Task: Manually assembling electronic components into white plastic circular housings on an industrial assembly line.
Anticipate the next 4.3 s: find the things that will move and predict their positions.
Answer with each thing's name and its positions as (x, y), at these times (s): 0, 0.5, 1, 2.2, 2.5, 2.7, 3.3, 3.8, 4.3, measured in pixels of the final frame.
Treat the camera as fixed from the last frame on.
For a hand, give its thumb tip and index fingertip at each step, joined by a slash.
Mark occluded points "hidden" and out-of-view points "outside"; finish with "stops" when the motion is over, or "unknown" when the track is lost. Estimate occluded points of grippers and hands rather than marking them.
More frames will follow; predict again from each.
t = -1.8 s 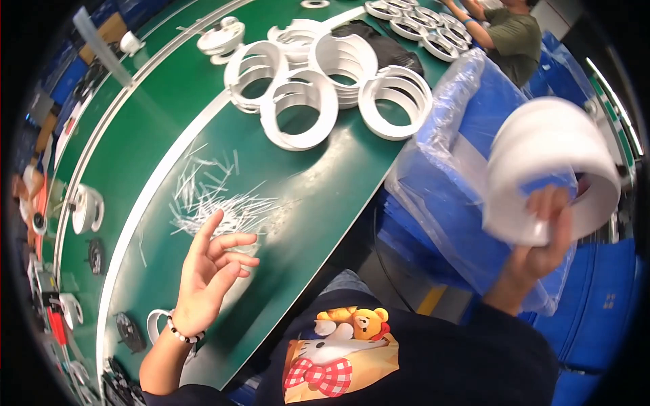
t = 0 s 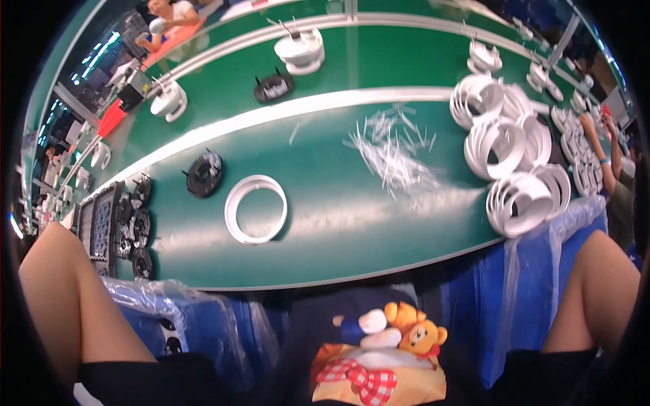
white plastic ring housing: (526, 203) (526, 203) (517, 209) (337, 230) (361, 195) (344, 169) (324, 212) (321, 217) (297, 128)
black disc with circuit board: (273, 87) (273, 87) (273, 87) (270, 137) (263, 157) (295, 173) (313, 209) (318, 213) (298, 128)

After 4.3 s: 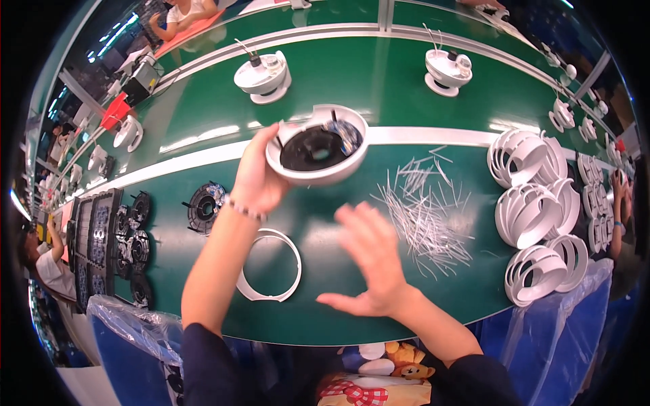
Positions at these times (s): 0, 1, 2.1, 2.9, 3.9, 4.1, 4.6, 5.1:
white plastic ring housing: (317, 146) (426, 109) stops
white plastic ring housing: (267, 265) (323, 266) (327, 234) (319, 231) (330, 95) stops
white plastic ring housing: hidden hidden (532, 279) (532, 279) (543, 280) (543, 276) (428, 294) (356, 283)
black disc with circuit board: (319, 148) (427, 110) stops
black disc with circuit board: (206, 207) (206, 207) (320, 236) (319, 232) (331, 95) stops
black disc with circuit board: (139, 210) (139, 210) (139, 210) (139, 210) (139, 210) (139, 210) (140, 211) (247, 199)
left hand: (277, 125)/(301, 127) (204, 198)/(188, 185) (289, 201)/(331, 198) (281, 229)/(328, 198) (284, 85)/(300, 87) (266, 92)/(263, 91) (150, 216)/(148, 208) (234, 194)/(213, 173)
right hand: (323, 296)/(345, 235) (310, 304)/(304, 272) (321, 283)/(358, 188) (303, 272)/(364, 190) (560, 281)/(568, 266) (567, 282)/(572, 273) (467, 268)/(464, 262) (369, 262)/(374, 242)

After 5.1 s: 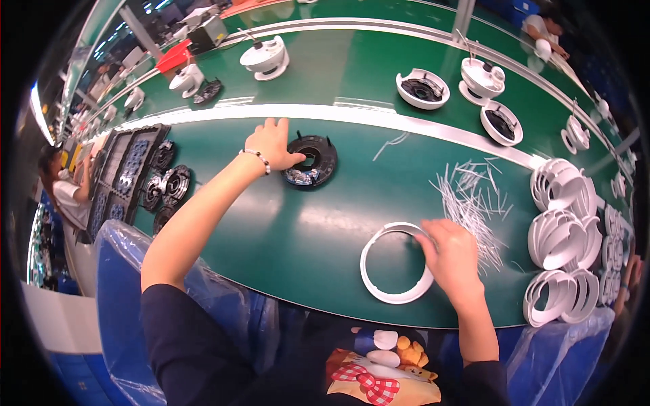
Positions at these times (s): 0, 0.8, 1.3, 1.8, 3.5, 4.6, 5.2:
white plastic ring housing: (398, 263) (416, 205) (399, 207) (391, 208) (545, 138) stops
white plastic ring housing: hidden (554, 293) (554, 293) (554, 293) (557, 313) (416, 205) (393, 204)
black disc with circuit board: (310, 161) (388, 158) (395, 208) (396, 206) (545, 138) stops
black disc with circuit board: (207, 92) (207, 92) (207, 92) (207, 92) (273, 83) (377, 148) (387, 204)
left hand: (297, 154)/(280, 129) (374, 164)/(374, 146) (370, 160)/(412, 179) (356, 161)/(414, 176) (281, 95)/(273, 83) (375, 140)/(378, 129) (376, 167)/(411, 174)
right hand: (419, 243)/(428, 225) (399, 239)/(453, 171) (389, 244)/(433, 167) (377, 242)/(428, 171) (600, 302)/(601, 306) (404, 239)/(462, 184) (386, 244)/(437, 172)

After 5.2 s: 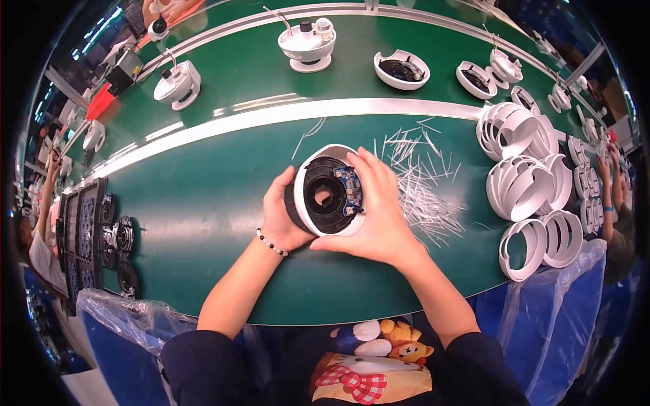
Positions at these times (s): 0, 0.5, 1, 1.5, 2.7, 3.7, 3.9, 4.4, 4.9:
white plastic ring housing: (331, 192) (317, 194) (316, 201) (348, 158) (452, 70) stops
white plastic ring housing: (525, 248) (525, 248) (525, 248) (525, 248) hidden (336, 239) (374, 160) (338, 181) (332, 182)
black disc with circuit board: (323, 195) (315, 193) (317, 201) (347, 163) (452, 70) stops
black disc with circuit board: (125, 236) (125, 236) (125, 236) (125, 236) (123, 238) (236, 164) (323, 130) (331, 181) (329, 181)
left hand: (291, 166)/(331, 161) (282, 172)/(321, 160) (268, 165)/(331, 164) (298, 141)/(327, 130) (127, 230)/(123, 213) (235, 160)/(234, 151) (321, 150)/(303, 120) (293, 148)/(339, 151) (298, 151)/(342, 152)
right hand: (321, 244)/(356, 153) (307, 237)/(357, 149) (312, 245)/(343, 152) (325, 232)/(392, 157) unknown

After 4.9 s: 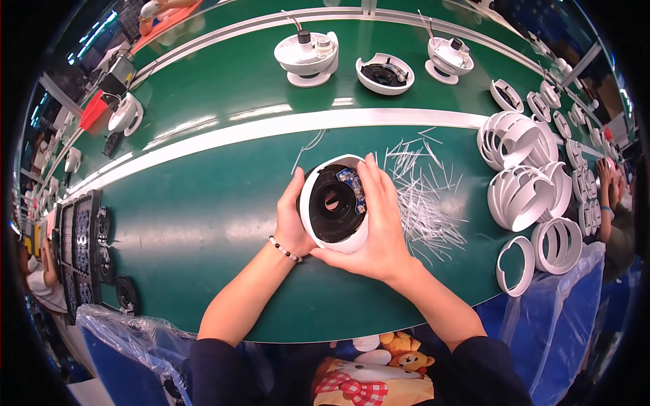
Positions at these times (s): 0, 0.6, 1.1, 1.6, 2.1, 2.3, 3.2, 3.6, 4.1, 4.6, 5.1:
white plastic ring housing: (336, 203) (335, 204) (328, 191) (350, 186) (266, 78) (441, 76) stops
white plastic ring housing: (515, 266) (515, 266) (515, 266) (515, 266) (512, 260) (512, 272) (313, 292) (312, 287) (377, 178) (352, 202) (345, 205)
black disc with circuit board: (333, 202) (334, 205) (332, 193) (353, 187) (267, 77) (441, 76) stops
black disc with circuit board: (127, 295) (127, 295) (127, 295) (127, 295) (127, 295) (127, 295) (184, 220) (235, 172) (372, 188) (347, 203) (343, 203)
left hand: (297, 167)/(343, 167) (279, 175)/(345, 173) (293, 174)/(336, 159) (331, 151)/(361, 161) (239, 81)/(247, 79) (206, 105)/(200, 95) (175, 221)/(150, 208) (226, 158)/(224, 151) (310, 160)/(360, 156) (310, 169)/(350, 165) (304, 174)/(343, 169)
right hand: (324, 248)/(367, 162) (324, 245)/(363, 158) (314, 236)/(370, 154) (400, 218)/(409, 182) (490, 284)/(500, 273) (498, 291)/(500, 301) (326, 315)/(316, 238) (329, 316)/(298, 253) (350, 208)/(407, 153) (333, 249)/(389, 160) (332, 251)/(376, 170)

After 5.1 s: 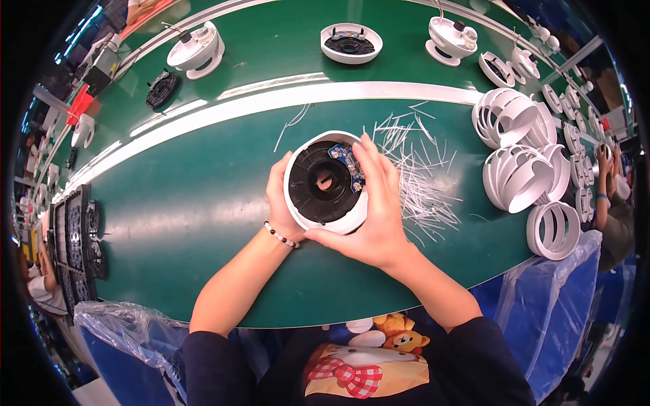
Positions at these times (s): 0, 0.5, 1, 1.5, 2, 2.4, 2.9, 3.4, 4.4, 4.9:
white plastic ring housing: (327, 184) (324, 184) (327, 110) (333, 33) stops
white plastic ring housing: hidden hidden (583, 181) (570, 165) (560, 208) (350, 244) (338, 265) (339, 256) (304, 199) (304, 205)
black disc with circuit board: (324, 182) (322, 187) (325, 109) (333, 33) stops
black disc with circuit board: (162, 89) (162, 89) (162, 89) (162, 89) (218, 63) (224, 92) (250, 200) (259, 174) (303, 197) (301, 208)
left hand: (286, 151)/(327, 145) (278, 147)/(335, 145) (276, 96)/(307, 94) (250, 36)/(249, 35) (213, 59)/(198, 54) (211, 93)/(211, 79) (241, 166)/(229, 136) (251, 150)/(253, 142) (258, 159)/(305, 147) (278, 177)/(316, 161)
right hand: (317, 232)/(362, 145) (314, 225)/(357, 135) (390, 214)/(464, 151) (545, 174)/(548, 156) (591, 208)/(596, 195) (388, 225)/(383, 208) (339, 288)/(324, 208) (337, 294)/(344, 211) (292, 241)/(323, 150) (308, 244)/(315, 149)

